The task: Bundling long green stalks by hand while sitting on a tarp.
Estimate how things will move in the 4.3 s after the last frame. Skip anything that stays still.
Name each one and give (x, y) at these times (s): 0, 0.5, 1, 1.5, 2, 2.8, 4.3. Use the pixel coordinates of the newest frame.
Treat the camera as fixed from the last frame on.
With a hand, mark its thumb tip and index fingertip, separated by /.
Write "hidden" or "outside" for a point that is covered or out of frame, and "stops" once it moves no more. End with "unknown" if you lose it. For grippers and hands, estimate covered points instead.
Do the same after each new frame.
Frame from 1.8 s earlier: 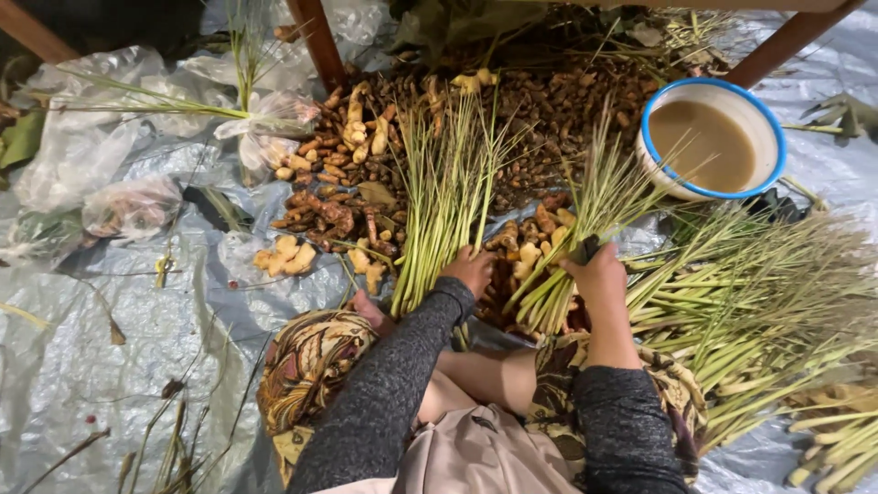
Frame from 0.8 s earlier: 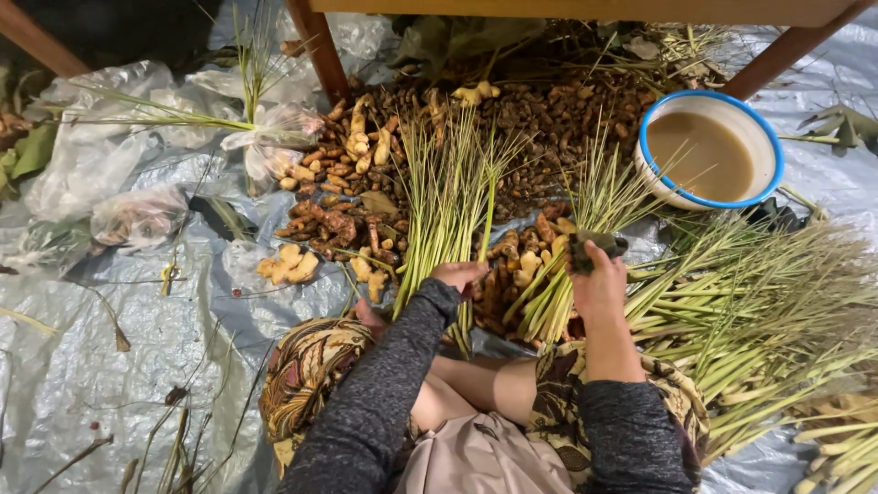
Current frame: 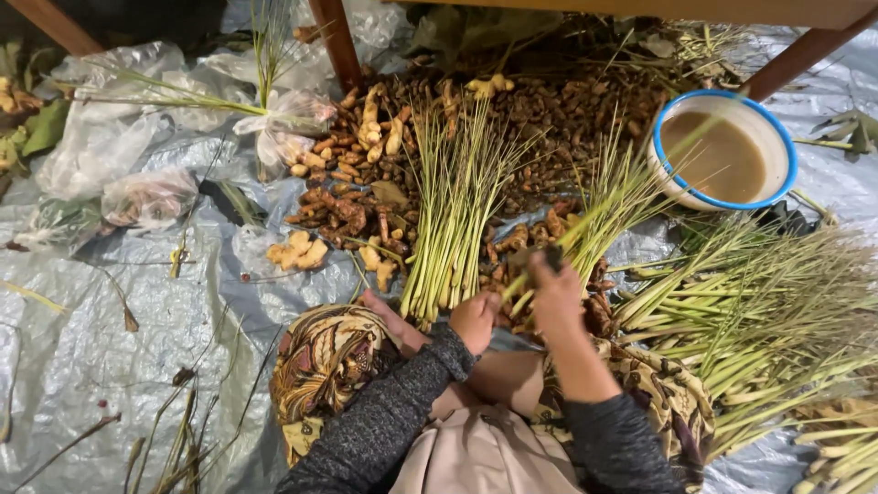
dark green scouring pad: (538, 261) (606, 250) (509, 276) (577, 248) (502, 282) (516, 272) (527, 270)
long lemongrass stalk: (590, 220) (611, 242) (579, 178) (583, 232) (562, 208) (570, 214) (537, 194)
left hand: (495, 297)/(496, 316) (509, 314)/(501, 306) (490, 301)/(489, 305) (509, 309)/(512, 323) (467, 287)/(480, 291) (493, 288)/(486, 305) (496, 287)/(506, 321)
right hand: (531, 257)/(531, 261) (604, 237)/(600, 252) (499, 279)/(504, 284) (568, 247)/(567, 261) (487, 291)/(495, 287) (501, 292)/(515, 289) (513, 278)/(519, 282)

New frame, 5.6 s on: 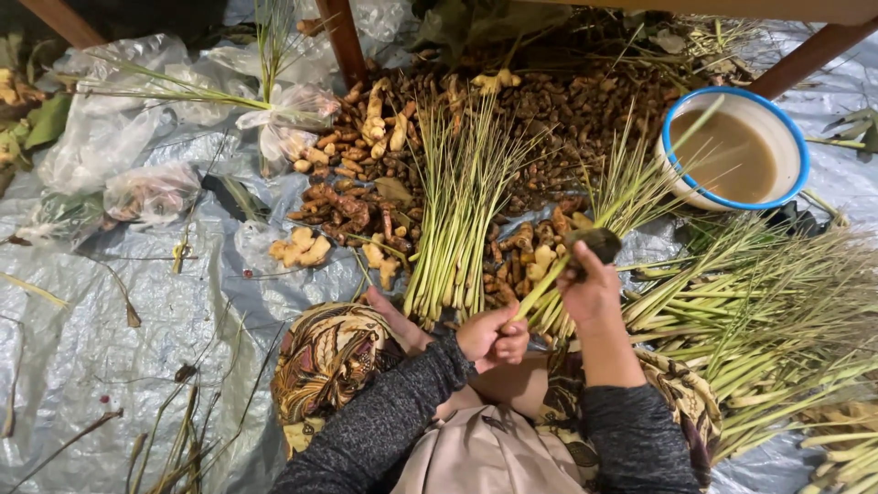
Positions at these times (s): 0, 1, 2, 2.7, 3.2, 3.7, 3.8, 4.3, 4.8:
dark green scouring pad: (594, 247) (511, 276) (517, 275) (591, 242) (522, 269) (568, 248) (571, 246) (553, 252) (554, 257)
long lemongrass stalk: (610, 220) (590, 176) (599, 170) (618, 207) (590, 173) (574, 214) (576, 214) (582, 206) (581, 208)
left hand: (515, 295)/(506, 329) (484, 285)/(496, 293) (492, 291)/(498, 307) (529, 304)/(513, 337) (505, 290)/(497, 302) (521, 300)/(507, 333) (524, 304)/(514, 338) (508, 297)/(499, 319) (515, 297)/(514, 330)
right hand: (582, 242)/(584, 252) (494, 286)/(503, 275) (500, 289)/(505, 286) (571, 243)/(578, 246) (502, 290)/(514, 279) (553, 252)/(558, 261) (554, 248)/(563, 258) (533, 259)/(541, 260) (536, 261)/(543, 269)

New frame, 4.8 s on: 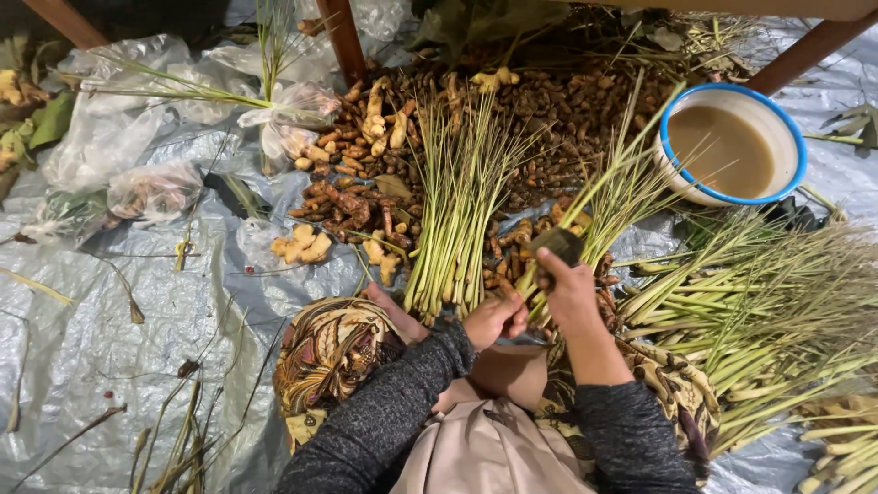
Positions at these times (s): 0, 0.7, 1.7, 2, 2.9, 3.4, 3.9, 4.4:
dark green scouring pad: (557, 250) (585, 254) (589, 272) (579, 269) (559, 265) (562, 260) (525, 278) (598, 257)
long lemongrass stalk: (583, 200) (608, 226) hidden hidden hidden hidden hidden hidden
short pale lemongrass stalk: hidden hidden hidden (474, 275) (544, 262) (550, 252) (540, 234) (566, 268)
left hand: (519, 290)/(517, 324) (468, 305)/(460, 308) (470, 295)/(461, 294) (469, 298)/(467, 303) (517, 333)/(515, 356) (510, 320)/(508, 340) (499, 298)/(505, 326) (525, 338)/(505, 342)
right hand: (539, 254)/(546, 262) (566, 266)/(609, 253) (572, 269)/(589, 266) (564, 268)/(573, 267) (539, 263)/(545, 273) (547, 259)/(551, 269) (503, 278)/(510, 291) (578, 248)/(578, 254)

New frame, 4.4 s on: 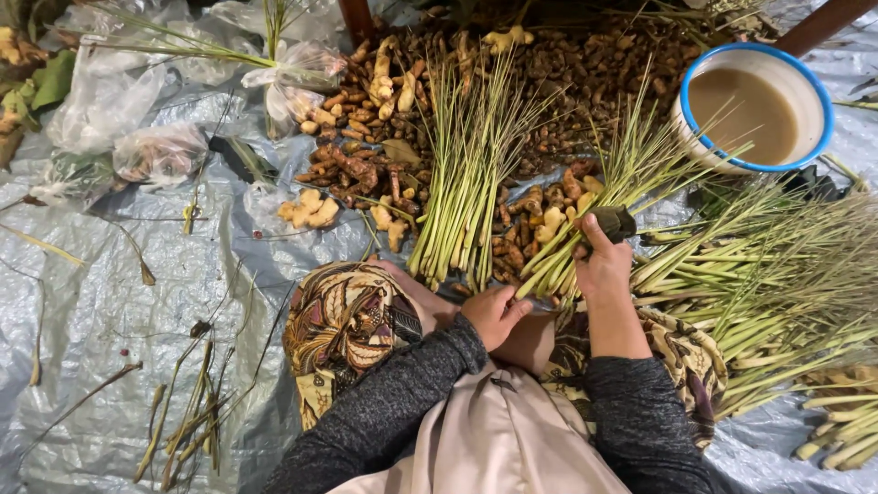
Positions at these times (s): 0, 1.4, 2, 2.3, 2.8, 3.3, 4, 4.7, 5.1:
dark green scouring pad: (609, 225) (529, 251) (589, 224) (583, 225) (518, 250) (577, 226) (528, 245) (557, 237) (559, 235)
short pale lemongrass stalk: (576, 236) (559, 194) (573, 234) (567, 236) (549, 195) (563, 230) (554, 205) (535, 260) (536, 266)
left hand: (532, 305)/(511, 309) (507, 275)/(506, 287) (525, 282)/(523, 308) (530, 290)/(520, 289) (496, 267)/(494, 270) (522, 289)/(525, 305) (516, 275)/(509, 295) (523, 278)/(521, 286) (523, 277)/(536, 290)
right hand: (589, 215)/(589, 222) (510, 266)/(519, 263) (570, 222)/(569, 227) (561, 224)/(565, 224) (503, 257)/(510, 256) (564, 224)/(572, 231) (516, 254)/(525, 254) (539, 238)/(547, 239) (541, 236)/(552, 239)

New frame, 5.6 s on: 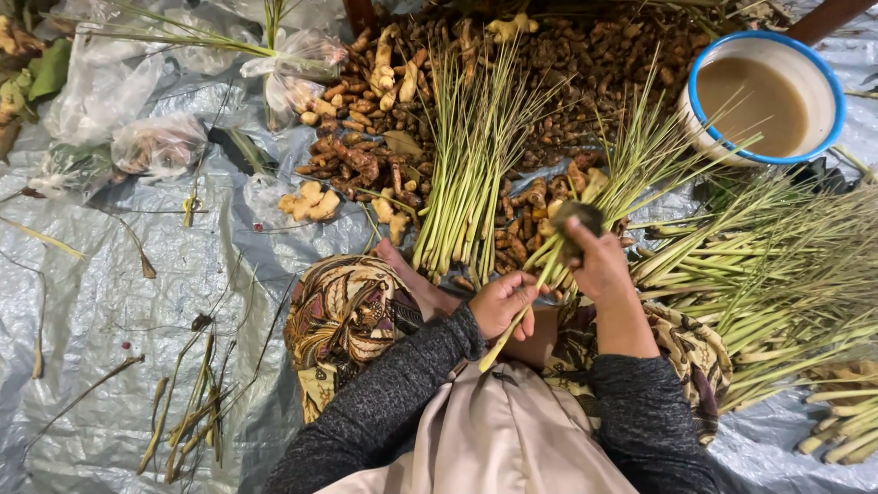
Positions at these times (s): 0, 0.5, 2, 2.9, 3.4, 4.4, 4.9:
dark green scouring pad: (578, 222) (565, 227) (535, 248) (531, 237) (541, 230) (541, 243) (524, 256)
short pale lemongrass stalk: (546, 272) (541, 266) (530, 244) (417, 252) (422, 280) (430, 281) (480, 187)
left hand: (534, 286)/(539, 285) (526, 279)/(535, 289) (524, 265)/(532, 283) (495, 248)/(504, 251) (500, 245)/(505, 250) (506, 247)/(508, 255) (507, 242)/(510, 224)
right hand: (570, 221)/(572, 226) (547, 227)/(556, 230) (518, 263)/(523, 254) (523, 234)/(521, 244) (522, 228)/(531, 228) (531, 236)/(533, 247) (510, 263)/(518, 247)

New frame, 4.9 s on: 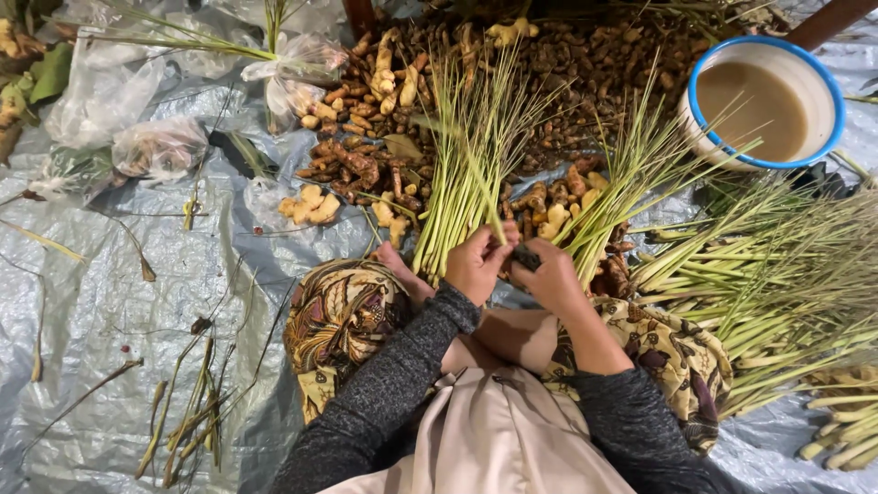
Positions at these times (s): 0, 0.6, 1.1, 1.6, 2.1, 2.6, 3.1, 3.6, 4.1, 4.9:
dark green scouring pad: (524, 258) (602, 244) (613, 216) (538, 237) (558, 246) (567, 231) (513, 274) (570, 239) (516, 273) (570, 239)
short pale lemongrass stalk: (480, 189) (601, 222) hidden hidden hidden hidden hidden hidden hidden hidden
leafy lemongrass stalk: hidden hidden (484, 196) (550, 135) (587, 194) (590, 198) (555, 171) (589, 199) (568, 174) (591, 202)
left hand: (507, 244)/(510, 226) (486, 238)/(483, 243) (488, 240)/(475, 238) (526, 249)/(517, 248) (517, 293)/(517, 300) (514, 278)/(514, 295) (499, 260)/(496, 284) (524, 282)/(524, 306) (495, 254)/(506, 286) (520, 277)/(526, 304)
right hand: (510, 266)/(518, 249) (581, 261)/(599, 270) (601, 213)/(615, 218) (555, 224)/(544, 237) (555, 217)/(564, 230) (576, 214)/(578, 223) (505, 252)/(508, 259) (575, 217)/(578, 227) (496, 269)/(507, 267) (566, 217)/(570, 222)

